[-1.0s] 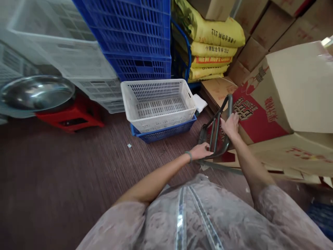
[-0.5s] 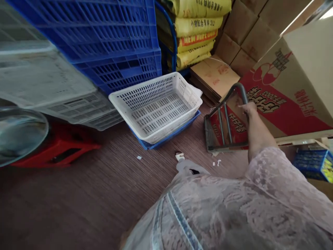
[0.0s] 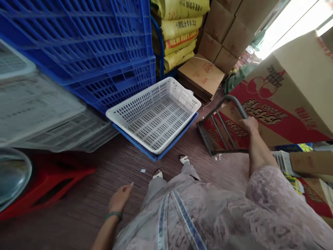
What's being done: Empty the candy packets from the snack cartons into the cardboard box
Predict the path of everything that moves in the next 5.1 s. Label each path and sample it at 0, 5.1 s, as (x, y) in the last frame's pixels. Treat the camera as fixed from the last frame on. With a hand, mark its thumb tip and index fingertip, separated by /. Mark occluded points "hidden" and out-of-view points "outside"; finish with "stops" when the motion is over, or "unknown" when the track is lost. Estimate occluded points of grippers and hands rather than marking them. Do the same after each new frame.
right hand: (240, 121)/(245, 121) (288, 137)/(271, 138)

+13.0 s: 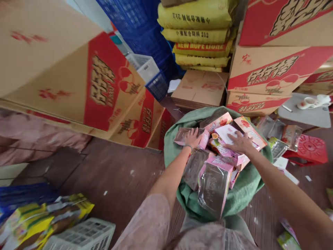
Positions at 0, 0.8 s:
green sack of empty pink snack cartons: (216, 161) (210, 156)
left hand: (201, 134)/(197, 129) (215, 149)/(206, 142)
right hand: (221, 144)/(227, 135) (227, 151)/(232, 143)

